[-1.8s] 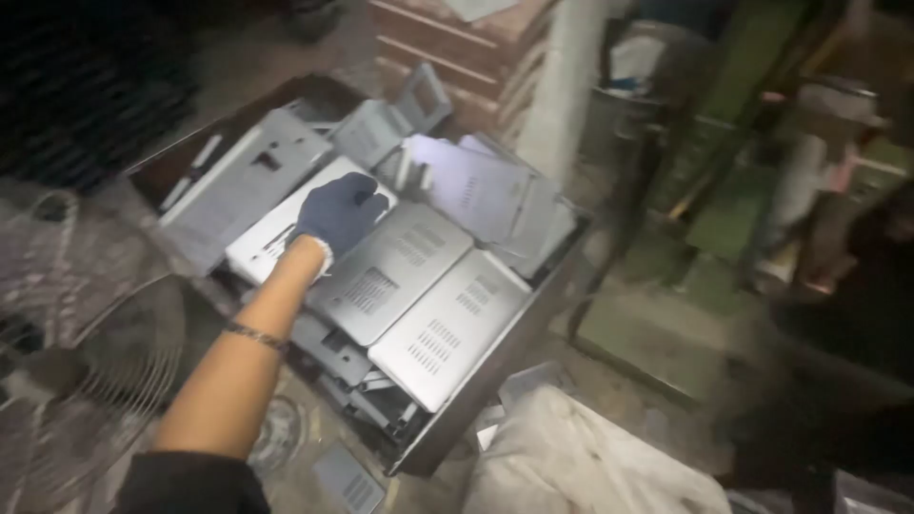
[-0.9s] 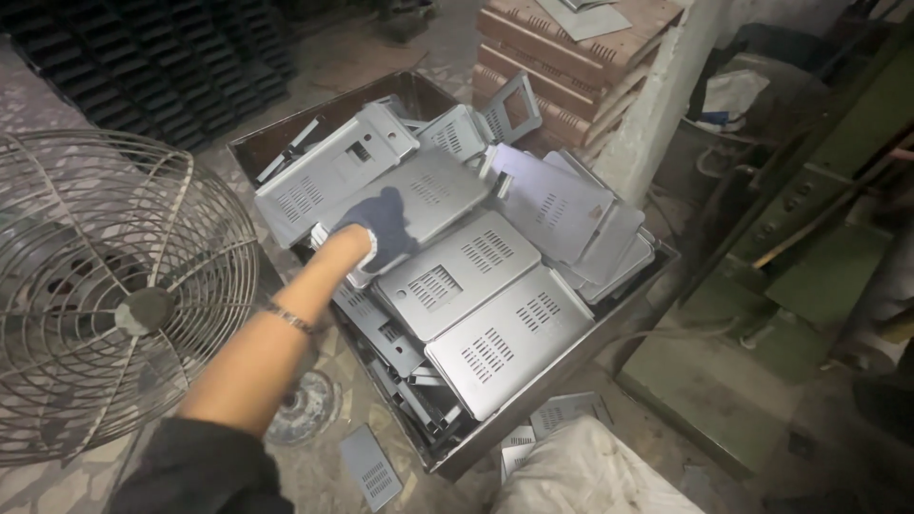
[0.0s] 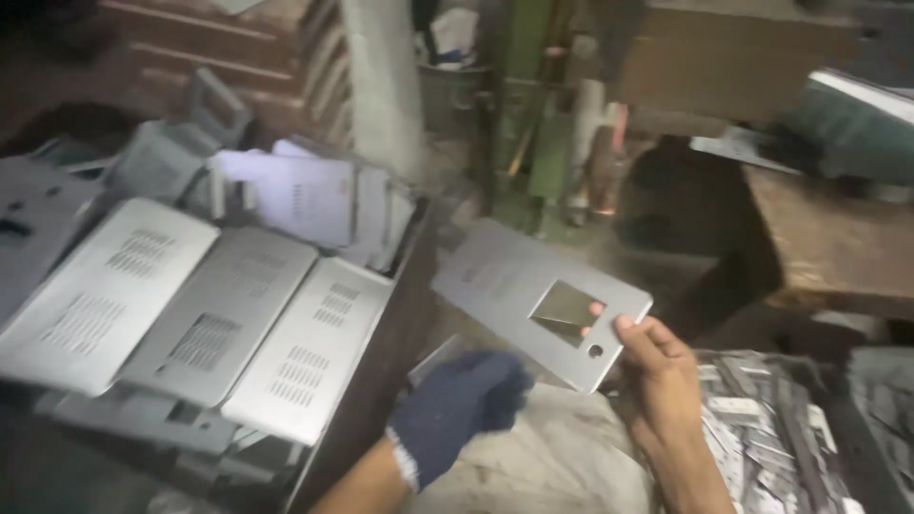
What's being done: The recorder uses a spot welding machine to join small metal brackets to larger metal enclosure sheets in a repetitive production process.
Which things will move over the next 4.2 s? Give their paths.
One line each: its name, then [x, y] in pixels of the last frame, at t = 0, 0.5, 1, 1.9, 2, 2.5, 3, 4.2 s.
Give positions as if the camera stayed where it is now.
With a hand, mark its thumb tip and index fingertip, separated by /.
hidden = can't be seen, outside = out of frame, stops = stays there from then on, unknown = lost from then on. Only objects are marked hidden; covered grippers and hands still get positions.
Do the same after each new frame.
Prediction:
vented metal panel with square window: [540, 303] [522, 277] [498, 268] [510, 274] [509, 276] [501, 275] stops
small three-hole metal hinge: hidden hidden [731, 429] [544, 316] [541, 318] stops
left hand: [505, 351]/[517, 351] [506, 324]/[515, 308] [480, 311]/[488, 288] [491, 319]/[503, 306] [490, 318]/[504, 305] [480, 310]/[492, 283] stops
right hand: [622, 320]/[613, 319] [702, 362]/[695, 356] [720, 421]/[740, 421] [553, 332]/[551, 320] [551, 335]/[551, 322] [604, 325]/[618, 323] [578, 347]/[574, 336] [579, 347]/[572, 337]

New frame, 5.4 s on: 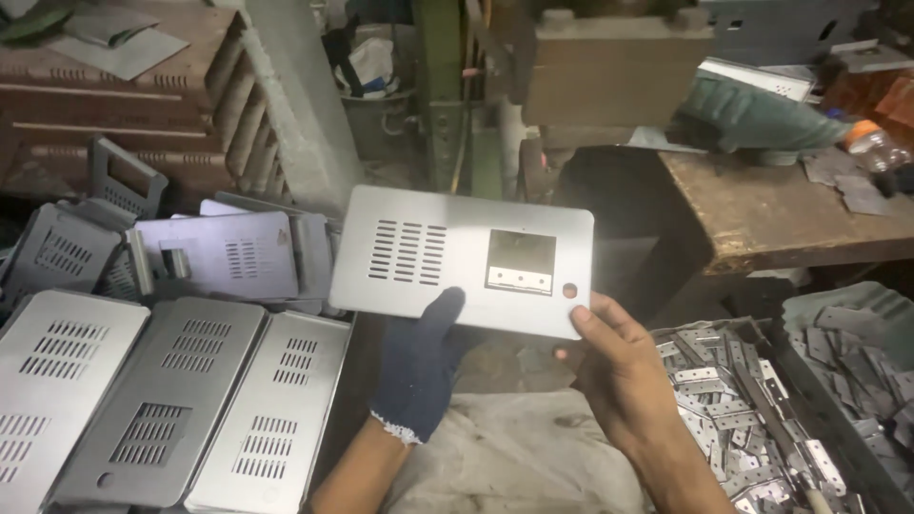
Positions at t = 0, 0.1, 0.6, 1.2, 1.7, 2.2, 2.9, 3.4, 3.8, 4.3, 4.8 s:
vented metal panel with square window: [463, 261] [472, 252] [499, 161] [500, 162] [502, 164] [497, 166] [517, 164] [511, 169] [501, 165] [482, 164] [479, 165]
small three-hole metal hinge: [520, 280] [530, 269] [551, 172] [550, 170] [553, 170] [559, 171] [568, 172] [556, 172] [546, 171] [530, 172] hidden
left hand: [454, 296]/[455, 265] [466, 286]/[466, 260] [495, 177]/[489, 170] [494, 177]/[490, 171] [496, 179]/[486, 169] [492, 180]/[486, 171] [463, 183]/[461, 173] [465, 181]/[463, 170] [469, 216]/[460, 188] [433, 197]/[440, 178] [425, 181]/[425, 164]
right hand: [580, 311]/[567, 297] [591, 298]/[579, 286] [610, 188]/[602, 188] [608, 185]/[600, 187] [610, 185]/[605, 186] [612, 185]/[603, 186] [627, 189]/[623, 189] [630, 188]/[621, 191] [612, 187]/[606, 187] [596, 189]/[587, 187] [605, 189]/[590, 195]

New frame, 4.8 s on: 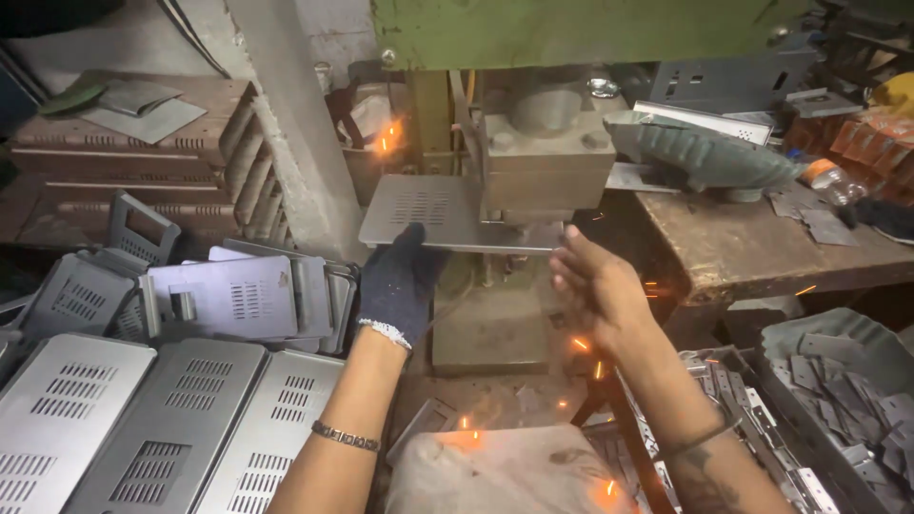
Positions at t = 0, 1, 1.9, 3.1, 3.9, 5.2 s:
vented metal panel with square window: [461, 216] [557, 352] [507, 359] [530, 339] [543, 334] [560, 337]
small square metal flap: hidden hidden [840, 398] [612, 343] [500, 355] [513, 358]
left hand: [412, 231]/[413, 216] [445, 330]/[461, 332] [455, 387]/[452, 379] [477, 386]/[485, 369] [479, 381]/[490, 369] [489, 382]/[498, 368]
right hand: [577, 235]/[565, 240] [620, 343]/[607, 323] [813, 389]/[852, 394] [585, 341]/[596, 323] [511, 389]/[511, 362] [553, 368]/[545, 363]

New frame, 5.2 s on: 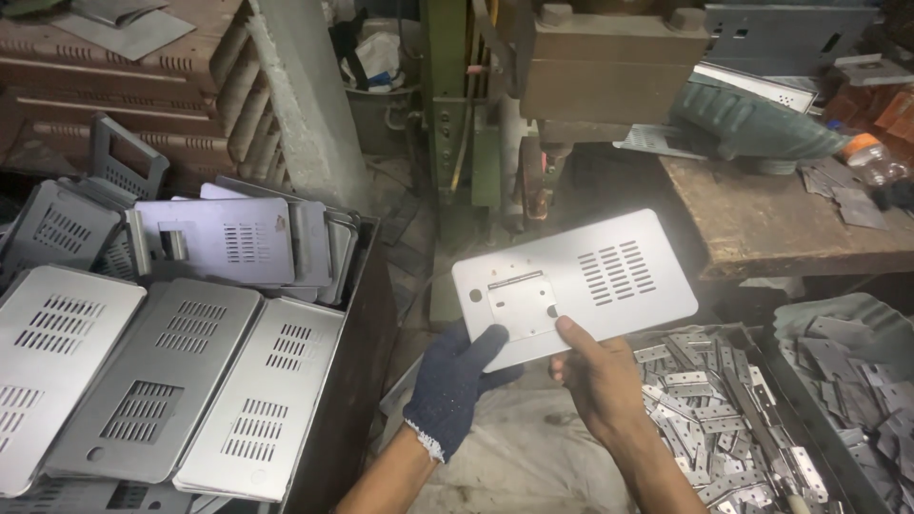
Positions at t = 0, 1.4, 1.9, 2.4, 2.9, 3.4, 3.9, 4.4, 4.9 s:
vented metal panel with square window: [574, 290] [586, 281] [612, 246] [602, 191] [603, 187] [600, 187] [615, 182] [615, 184] [608, 182]
small three-hole metal hinge: [516, 280] [525, 265] [544, 228] [538, 176] [540, 174] [545, 171] [551, 168] [546, 170] [541, 172]
small square metal flap: [523, 308] [533, 296] [551, 256] [546, 201] [548, 197] [547, 199] [559, 192] [562, 194] [550, 197]
left hand: [498, 331]/[506, 318] [507, 315]/[513, 299] [531, 274]/[535, 261] [525, 217]/[525, 205] [527, 209]/[526, 197] [526, 208]/[525, 197] [537, 207]/[533, 194] [541, 207]/[537, 199] [525, 214]/[521, 197]
right hand: [564, 321]/[555, 315] [574, 312]/[572, 292] [602, 271]/[600, 264] [596, 210]/[595, 210] [597, 205]/[599, 205] [593, 205]/[596, 205] [606, 202]/[607, 199] [608, 204]/[609, 204] [596, 204]/[597, 202]

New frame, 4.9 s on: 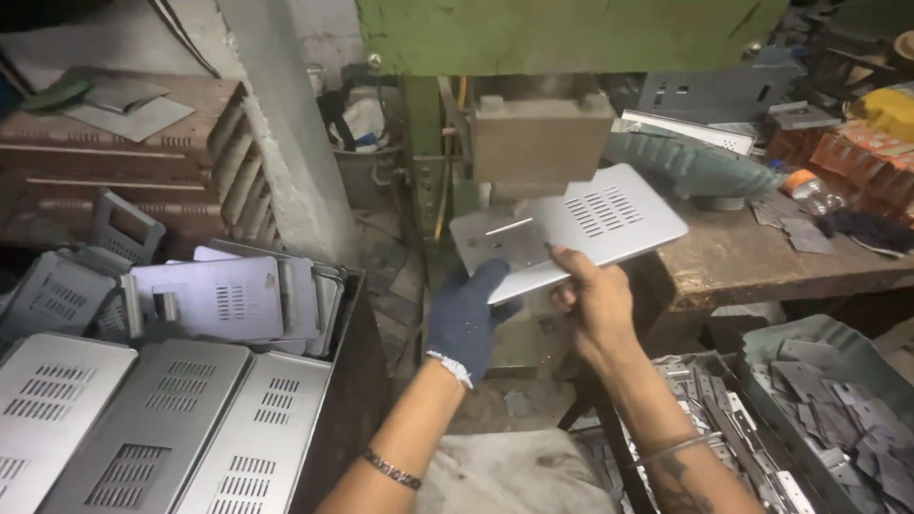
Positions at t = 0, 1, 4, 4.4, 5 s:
vented metal panel with square window: [568, 233] [547, 246] hidden hidden hidden
vented metal panel with square window: [34, 431] [34, 431] [217, 334] [334, 316] [390, 325]
small three-hole metal hinge: [508, 227] [487, 240] hidden hidden hidden
small square metal flap: [518, 248] [503, 260] hidden hidden hidden
left hand: [496, 265]/[492, 250] [482, 274]/[484, 265] [227, 322]/[262, 294] [356, 351]/[367, 328] [405, 368]/[412, 344]
right hand: [560, 253]/[562, 250] [547, 262]/[547, 268] unknown

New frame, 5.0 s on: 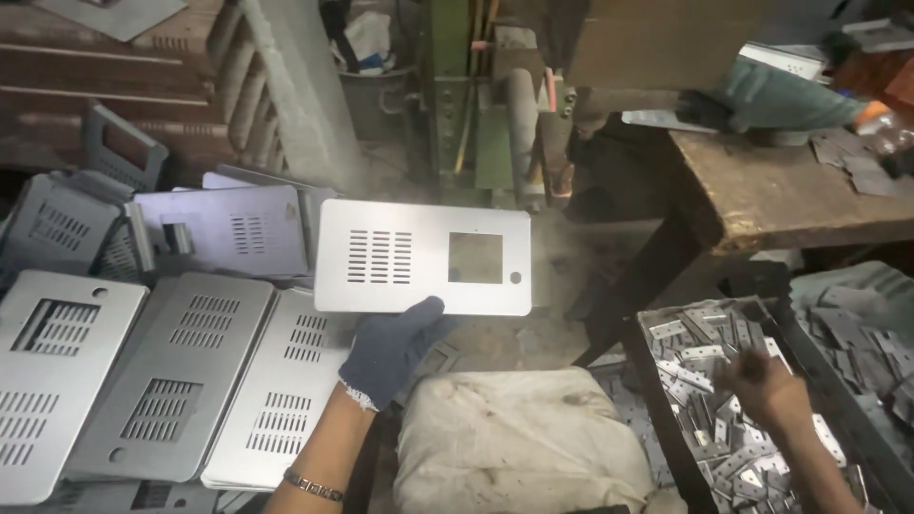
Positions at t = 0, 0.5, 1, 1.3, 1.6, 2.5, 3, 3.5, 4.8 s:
vented metal panel with square window: [424, 257] [429, 255] [440, 257] [438, 258] [436, 258] [428, 259] [427, 256] [429, 259] [507, 151]
small three-hole metal hinge: [725, 374] [496, 257] [480, 284] [477, 284] [475, 285] [472, 276] [473, 272] [476, 276] [558, 158]
left hand: [433, 304]/[439, 280] [437, 304]/[439, 283] [443, 318]/[451, 303] [440, 306]/[445, 290] [441, 308]/[446, 288] [428, 297]/[432, 272] [428, 295]/[433, 270] [428, 297]/[435, 270] [501, 172]/[508, 164]
right hand: [717, 374]/[728, 372] [512, 264]/[513, 247] [497, 297]/[481, 282] [495, 294]/[478, 277] [489, 289]/[476, 269] [513, 294]/[511, 286] [515, 293]/[514, 282] [518, 297]/[516, 285] [612, 169]/[608, 173]

